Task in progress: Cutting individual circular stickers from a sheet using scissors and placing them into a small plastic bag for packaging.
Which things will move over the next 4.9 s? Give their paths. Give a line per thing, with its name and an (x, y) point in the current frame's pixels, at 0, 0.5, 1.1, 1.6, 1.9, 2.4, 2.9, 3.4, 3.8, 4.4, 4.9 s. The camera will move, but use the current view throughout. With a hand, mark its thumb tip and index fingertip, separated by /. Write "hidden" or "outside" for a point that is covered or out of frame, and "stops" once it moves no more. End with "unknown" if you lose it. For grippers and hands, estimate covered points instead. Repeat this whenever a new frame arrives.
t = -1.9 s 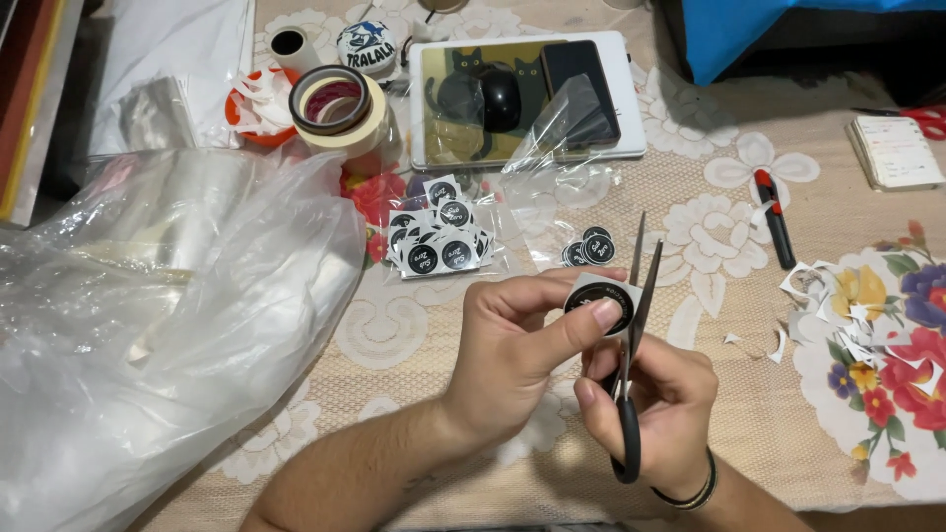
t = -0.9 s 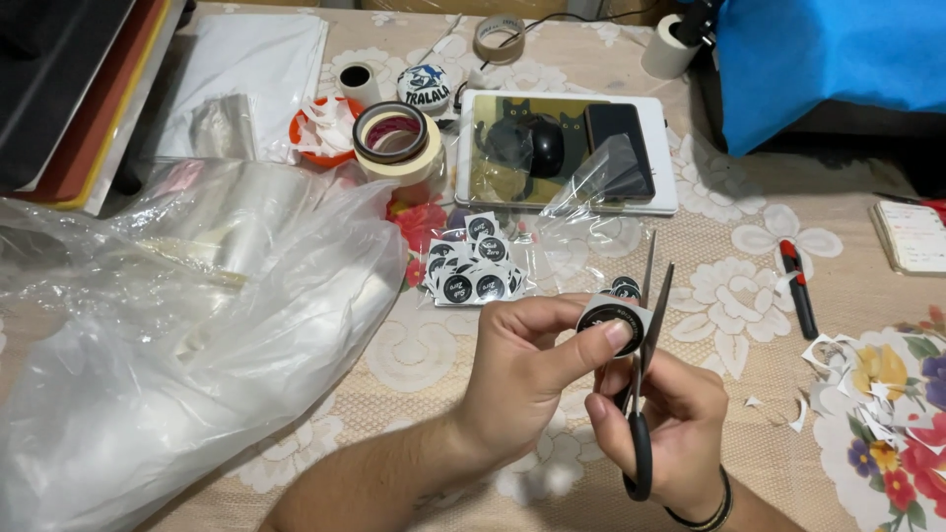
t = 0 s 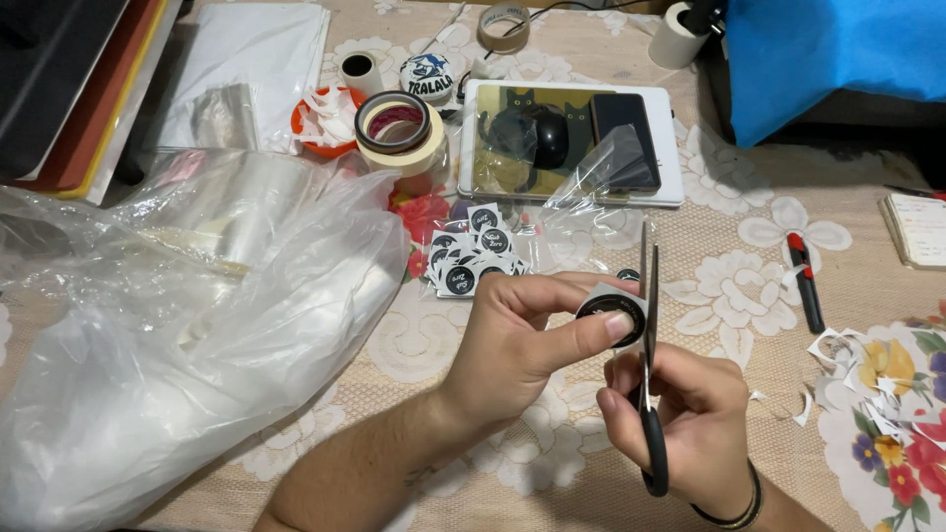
black-handled scissors: (647, 384) (654, 392) (655, 398) (655, 402) (654, 403) (657, 410) (661, 413) (652, 382) stops
round black sticker: (612, 318) (620, 337) (613, 339) (612, 349) (608, 351) (601, 358) (598, 360) (624, 314) stops
left hand: (628, 325)/(629, 314) (634, 346)/(629, 340) (627, 351)/(621, 340) (629, 357)/(612, 353) (629, 360)/(614, 356) (620, 370)/(604, 363) (621, 373)/(591, 355) (631, 324)/(636, 311) (631, 320)/(635, 335) (630, 320)/(635, 324) (630, 324)/(634, 306)
right hand: (601, 391)/(623, 396) (605, 400)/(631, 405) (608, 407)/(636, 414) (610, 411)/(637, 417) (611, 414)/(643, 426) (615, 425)/(640, 434) (615, 427)/(645, 440) (602, 385)/(630, 398) (599, 384)/(614, 375) (599, 377)/(621, 379) (604, 381)/(633, 393)

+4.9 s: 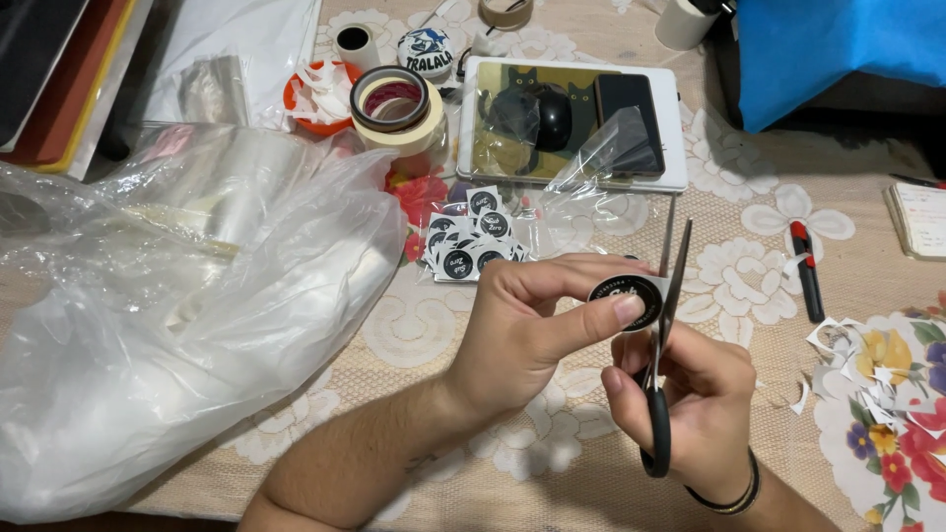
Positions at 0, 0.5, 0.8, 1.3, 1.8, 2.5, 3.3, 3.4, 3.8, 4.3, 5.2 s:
black-handled scissors: (655, 366) (655, 371) (658, 374) (659, 380) (663, 386) (671, 396) (674, 398) (674, 398) (673, 401) (680, 404) (767, 356)
round black sticker: (625, 301) (624, 306) (627, 315) (620, 319) (620, 327) (616, 336) (615, 346) (616, 346) (613, 354) (613, 358) (603, 282)
left hand: (637, 310)/(641, 292) (635, 314)/(635, 305) (639, 327)/(637, 311) (631, 332)/(630, 323) (631, 337)/(625, 325) (632, 347)/(632, 327) (631, 361)/(630, 344) (633, 359)/(631, 345) (633, 370)/(625, 362) (634, 374)/(628, 360) (606, 292)/(611, 280)
right hand: (607, 369)/(635, 381) (605, 374)/(634, 383) (606, 377)/(628, 376) (612, 387)/(638, 393) (616, 393)/(648, 402) (625, 407)/(651, 414) (632, 413)/(662, 418) (634, 412)/(663, 421) (632, 415)/(661, 423) (641, 418)/(683, 433) (718, 379)/(734, 361)

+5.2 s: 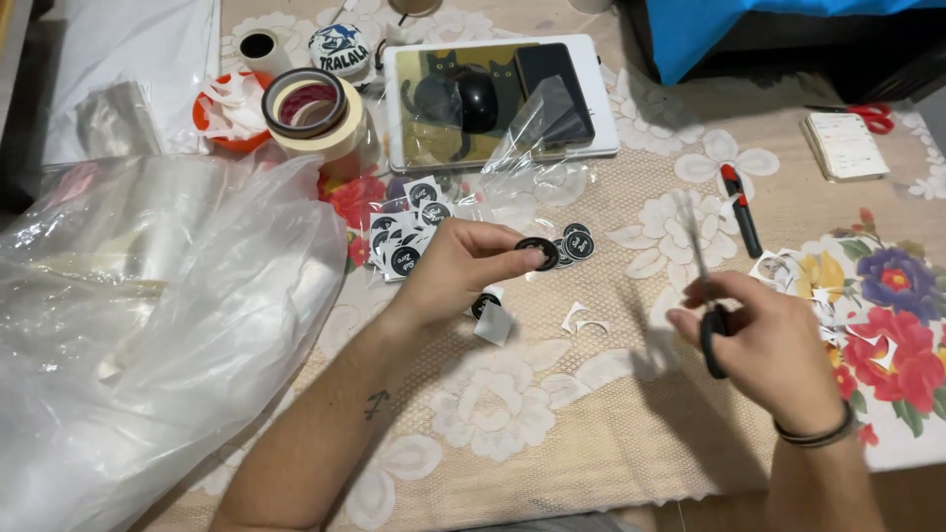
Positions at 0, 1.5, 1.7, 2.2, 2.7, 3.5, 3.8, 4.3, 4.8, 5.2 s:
black-handled scissors: (707, 296) (538, 308) (550, 305) (567, 308) (603, 296) (621, 290) (626, 281) (624, 274) (639, 279) (645, 282)
round black sticker: (537, 253) hidden hidden (554, 302) stops
round black sticker on white square backing: (494, 325) (497, 321) (496, 322) (515, 329) (529, 332) (562, 358) (533, 325) (544, 299) (553, 285) (559, 284)
left hand: (542, 262)/(546, 250) (497, 341)/(498, 317) (499, 327)/(506, 325) (506, 318)/(515, 294) (517, 323)/(535, 331) (538, 368)/(532, 376) (517, 341)/(526, 364) (482, 318)/(517, 299) (573, 290)/(573, 283) (569, 294)/(570, 285)
right hand: (666, 326)/(679, 306) (524, 339)/(530, 319) (519, 334)/(530, 320) (529, 332)/(550, 321) (549, 319)/(574, 308) (571, 327)/(592, 308) (583, 335)/(604, 312) (569, 310)/(601, 294) (573, 306)/(611, 299) (578, 305)/(616, 304)

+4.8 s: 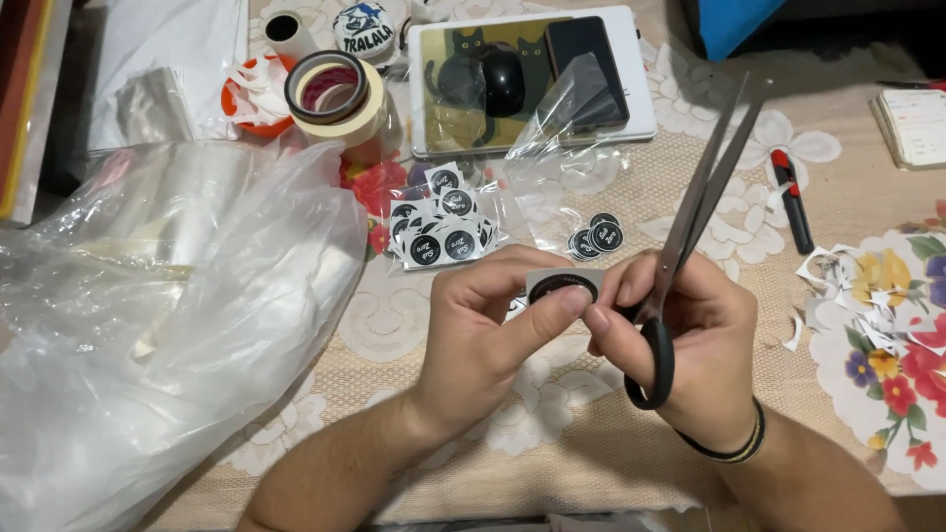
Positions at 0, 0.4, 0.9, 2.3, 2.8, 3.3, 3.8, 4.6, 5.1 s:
black-handled scissors: (661, 288) (667, 292) (654, 287) (582, 336) (584, 339) (587, 341) (587, 344) stops
round black sticker on white square backing: (563, 294) (570, 292) (562, 287) (538, 290) (536, 291) (543, 297) (534, 296) (524, 308) (528, 310)
left hand: (585, 300)/(585, 292) (579, 304)/(582, 294) (575, 291)/(575, 288) (553, 284)/(552, 300) (551, 288)/(553, 277) (557, 295)/(551, 294) (548, 298)/(538, 294) (544, 312)/(522, 315) (546, 315)/(509, 322)
right hand: (586, 314)/(628, 309) (591, 314)/(634, 314) (583, 313)/(621, 306) (532, 353)/(563, 354) (535, 357)/(563, 356) (538, 358)/(566, 357) (541, 361)/(569, 363) (546, 373)/(574, 374) (552, 371)/(580, 374)

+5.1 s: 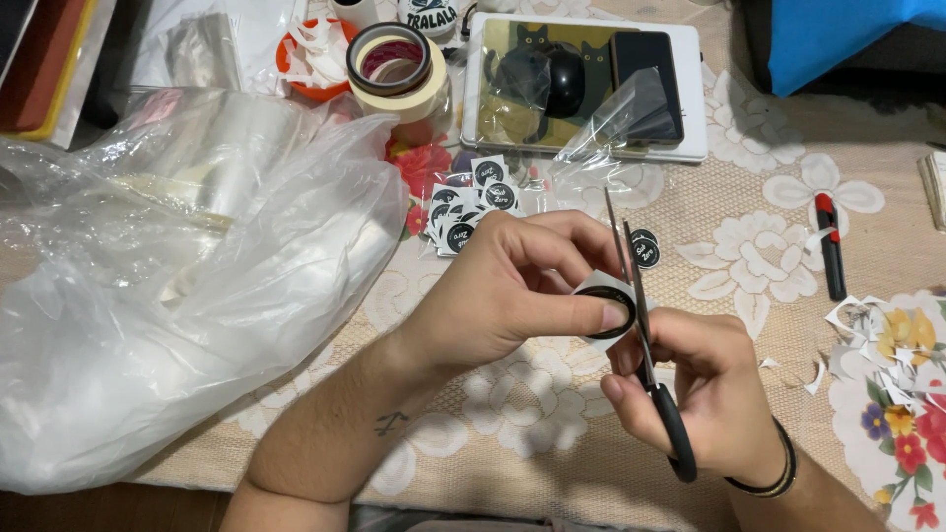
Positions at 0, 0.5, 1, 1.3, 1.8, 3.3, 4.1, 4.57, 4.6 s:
black-handled scissors: (647, 361) (653, 368) (665, 357) (652, 338) (656, 341) (654, 352) stops
round black sticker on white square backing: (605, 310) (599, 315) (621, 295) (624, 283) (622, 290) stops
left hand: (623, 318)/(583, 319) (619, 326)/(606, 318) (649, 335)/(650, 307) (644, 293)/(635, 318) (642, 296)/(652, 287) (630, 304)/(636, 281) stops
right hand: (603, 376)/(631, 383) (613, 386)/(637, 394) (618, 370)/(640, 378) (601, 348)/(625, 356) (602, 347)/(621, 344) (607, 364)/(636, 372) stops

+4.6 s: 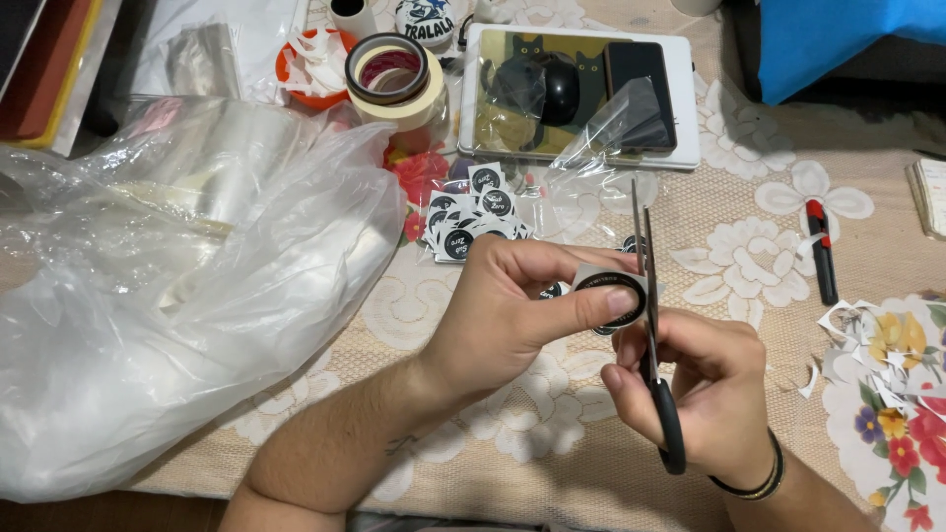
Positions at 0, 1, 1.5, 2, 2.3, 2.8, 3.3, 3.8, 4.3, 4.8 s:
left hand: (629, 305)/(633, 287) (619, 306)/(612, 305) (620, 286)/(626, 280) (633, 301)/(632, 302) (632, 304)/(631, 289) (625, 310)/(626, 290) (630, 305)/(633, 300) (635, 306)/(637, 306) (639, 305)/(636, 331) (639, 302)/(635, 324)
right hand: (605, 365)/(627, 371) (608, 379)/(630, 385) (589, 360)/(609, 363) (598, 360)/(623, 365) (603, 365)/(627, 369) (606, 372)/(624, 377) (609, 373)/(623, 361) (599, 370)/(629, 376) stops

